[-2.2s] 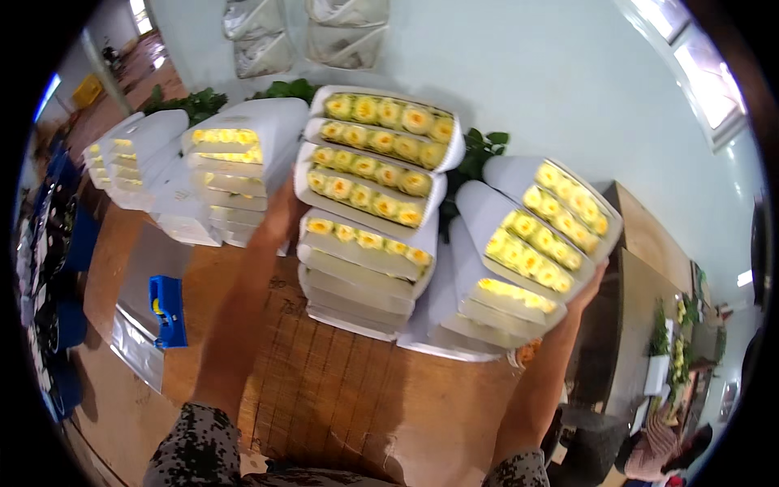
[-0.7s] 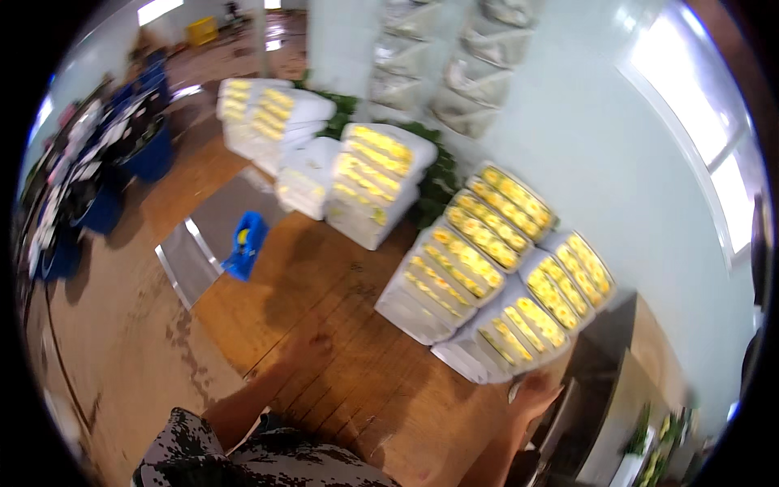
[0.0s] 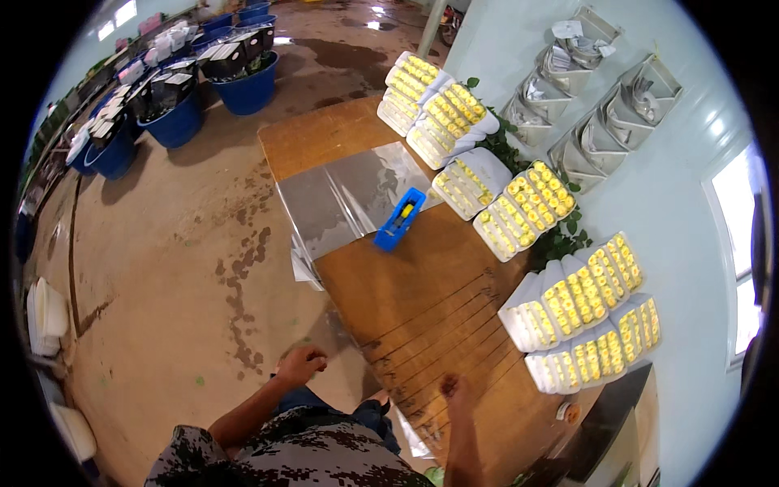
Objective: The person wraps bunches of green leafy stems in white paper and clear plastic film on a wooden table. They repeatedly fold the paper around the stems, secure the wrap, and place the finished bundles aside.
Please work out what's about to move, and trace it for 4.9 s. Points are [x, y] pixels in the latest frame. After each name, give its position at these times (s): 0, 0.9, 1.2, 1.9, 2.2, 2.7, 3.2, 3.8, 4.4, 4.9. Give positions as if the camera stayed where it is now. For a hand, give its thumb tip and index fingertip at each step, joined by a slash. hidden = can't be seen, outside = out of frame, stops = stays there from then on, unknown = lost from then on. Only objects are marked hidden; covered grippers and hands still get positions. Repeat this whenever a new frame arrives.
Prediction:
blue tape dispenser: [400, 219] [403, 219] [449, 262] [463, 267] stops
yellow rose bunch in white paper: [416, 79] [416, 79] [416, 79] [416, 79] [416, 79] [427, 86] [392, 70] [326, 190] [336, 196] [330, 197]
left hand: [323, 360]/[323, 358] [226, 278]/[231, 280] [230, 219]/[233, 220] [365, 76]/[367, 81] [417, 52]/[415, 64] [412, 64]/[415, 82] [338, 59]/[352, 67] [336, 164]/[352, 182] [315, 202]/[324, 214] [309, 186]/[321, 213]
right hand: [462, 374]/[447, 378] [389, 248]/[408, 268] [433, 286]/[447, 304] [416, 142]/[421, 153] [443, 72]/[455, 86] [452, 82]/[444, 93] [397, 69]/[422, 93] [295, 164]/[331, 195] [360, 155]/[371, 168] [347, 157]/[361, 163]

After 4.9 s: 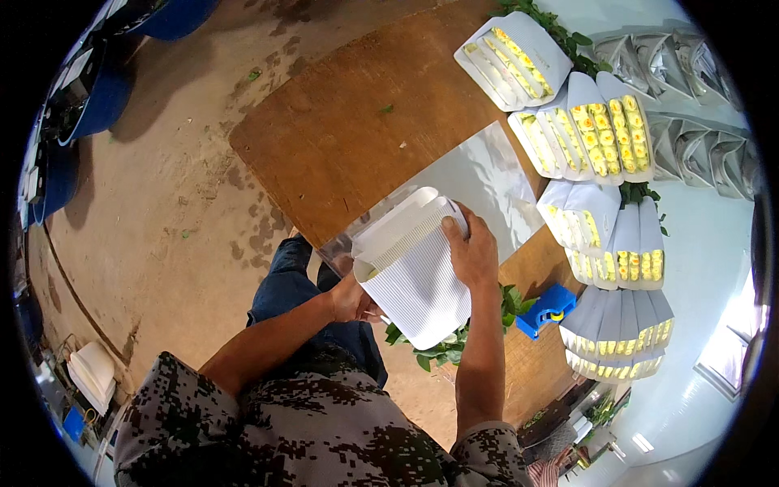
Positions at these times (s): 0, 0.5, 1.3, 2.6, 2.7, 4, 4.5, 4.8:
yellow rose bunch in white paper: [416, 273] [412, 274] [411, 269] [434, 286] stops
clear plastic film sheet: [448, 189] [448, 189] [448, 189] [433, 207] [431, 209] [429, 242] [431, 251] [441, 263]
left hand: [377, 255]/[402, 285] [375, 255]/[398, 292] [347, 250]/[371, 267] [314, 268]/[311, 258] [311, 272]/[308, 263] [310, 274]/[307, 262] [331, 299]/[330, 304] [337, 290]/[335, 299]
right hand: [444, 220]/[455, 205] [442, 220]/[454, 208] [446, 216]/[452, 206] [375, 336]/[359, 327] [366, 336]/[351, 329] [342, 314]/[346, 313] [339, 323]/[352, 314] [366, 351]/[389, 343]

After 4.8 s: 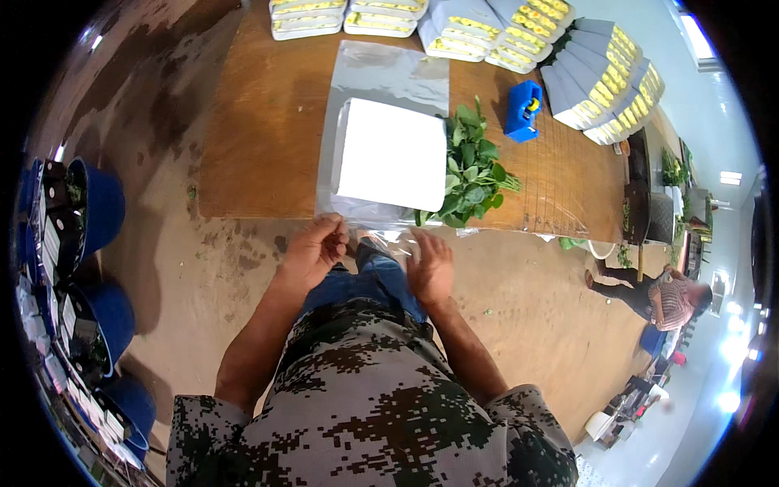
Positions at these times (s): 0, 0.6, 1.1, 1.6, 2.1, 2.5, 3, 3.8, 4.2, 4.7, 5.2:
yellow rose bunch in white paper: [411, 158] [411, 158] [401, 162] [407, 158] [406, 160] [398, 159] [396, 166] [391, 151] [392, 146] [399, 157] [394, 150]
clear plastic film sheet: [387, 140] [387, 146] [399, 136] [391, 140] [393, 147] [391, 147] [386, 153] [375, 135] [374, 140] [386, 120] [384, 104]
left hand: [332, 217]/[337, 225] [306, 163]/[293, 154] [318, 179]/[304, 174] [323, 176]/[313, 167] [327, 174]/[313, 166] [335, 174]/[319, 166] [346, 168]/[328, 161] [337, 158]/[326, 165] [319, 159]/[331, 176] [357, 79]/[354, 86] [359, 100]/[364, 99]
right hand: [409, 253]/[417, 229] [444, 182]/[443, 185] [478, 164]/[477, 169] [523, 129]/[521, 133] [517, 161]/[514, 163] [458, 161]/[440, 126] [432, 162]/[426, 139] [384, 200]/[377, 139] [401, 178]/[388, 109] [383, 207]/[372, 143] [391, 133]/[393, 84]

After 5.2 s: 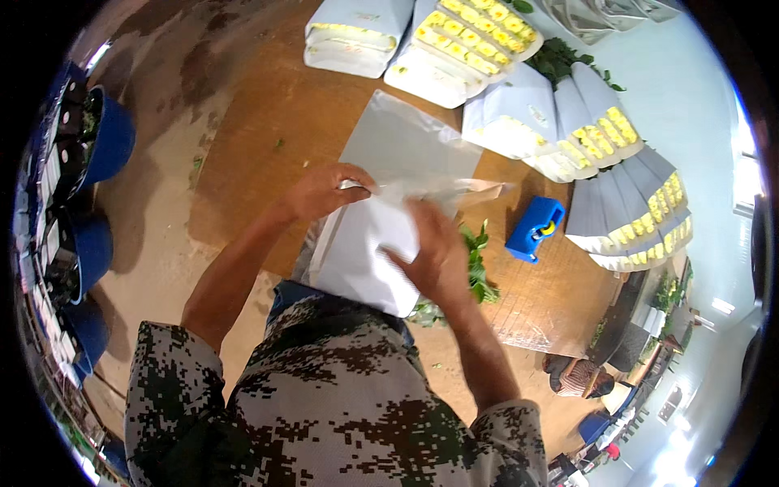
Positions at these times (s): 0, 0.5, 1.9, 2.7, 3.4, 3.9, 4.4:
clear plastic film sheet: [383, 225] [370, 251] [380, 250] [369, 250] [377, 252] stops
left hand: [365, 197]/[372, 194] [313, 205]/[318, 190] [323, 236]/[316, 233] [314, 238]/[309, 220] [326, 239]/[320, 220] [343, 249]/[339, 240] [347, 250]/[343, 239]
right hand: [381, 256]/[404, 200] [391, 258]/[392, 257] [435, 294]/[431, 286] [536, 238]/[533, 241] [508, 282]/[507, 280] [365, 257]/[376, 259] [359, 260]/[366, 280]

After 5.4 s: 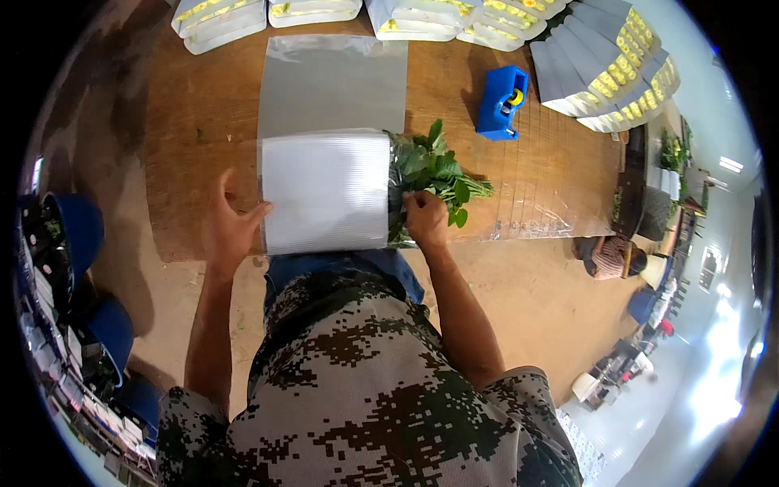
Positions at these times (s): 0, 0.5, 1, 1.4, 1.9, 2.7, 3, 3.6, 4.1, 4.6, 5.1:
yellow rose bunch in white paper: [347, 191] [338, 186] [341, 187] [337, 191] [338, 188] [348, 187] [347, 189] [351, 190] [330, 201] [168, 207] [178, 222]
clear plastic film sheet: [331, 191] [320, 187] [321, 189] [316, 193] [321, 189] [332, 187] [330, 189] [331, 190] [314, 205] [170, 220] [181, 235]
left hand: [261, 202]/[238, 175] [399, 246]/[379, 223] [406, 240]/[382, 217] [409, 242]/[384, 222] [415, 243]/[395, 218] [393, 240]/[385, 222] [355, 202]/[355, 177] [370, 172]/[362, 156] [337, 155]/[312, 153] [131, 214]/[135, 220] [118, 140]/[105, 137]
right hand: [405, 195]/[410, 202] [389, 195]/[394, 199] [496, 110]/[493, 117] [492, 132]/[487, 139] [409, 176]/[410, 174] [388, 198]/[393, 210] [386, 199]/[393, 214] [369, 276]/[369, 283] [342, 259]/[337, 238] [196, 215]/[199, 208] [264, 97]/[268, 87]

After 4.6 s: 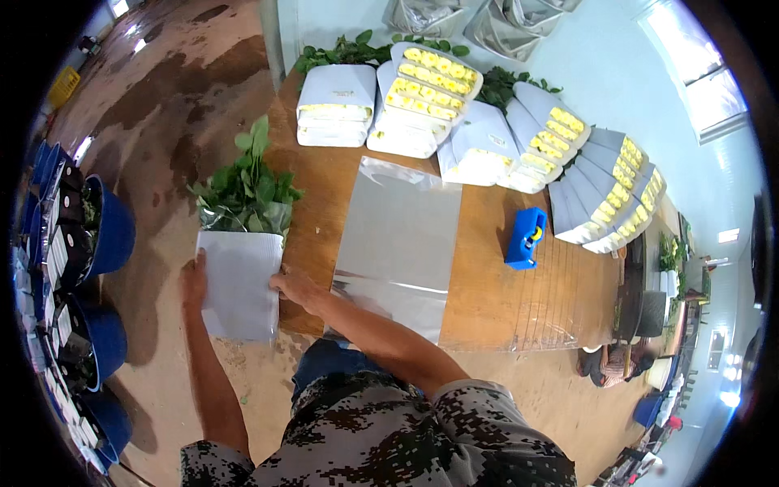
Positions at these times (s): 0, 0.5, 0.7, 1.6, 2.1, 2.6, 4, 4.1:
yellow rose bunch in white paper: [242, 265] [245, 283] stops
yellow rose bunch in white paper: [336, 100] [336, 100] [336, 100] [316, 92] [324, 147] [463, 340] [392, 298] [393, 298]
clear plastic film sheet: [242, 278] [246, 295] stops
left hand: [204, 254]/[201, 261] [226, 184]/[210, 173] [284, 116]/[262, 105] [268, 109]/[270, 113] [192, 183]/[216, 175] [408, 335]/[416, 308] [371, 312]/[395, 314] [371, 312]/[395, 315]
right hand: [271, 283]/[271, 278] [351, 207]/[352, 199] [343, 139]/[361, 122] [330, 100]/[341, 104] [393, 201]/[418, 155] [514, 382]/[516, 338] [377, 235]/[388, 242] [378, 235]/[388, 242]

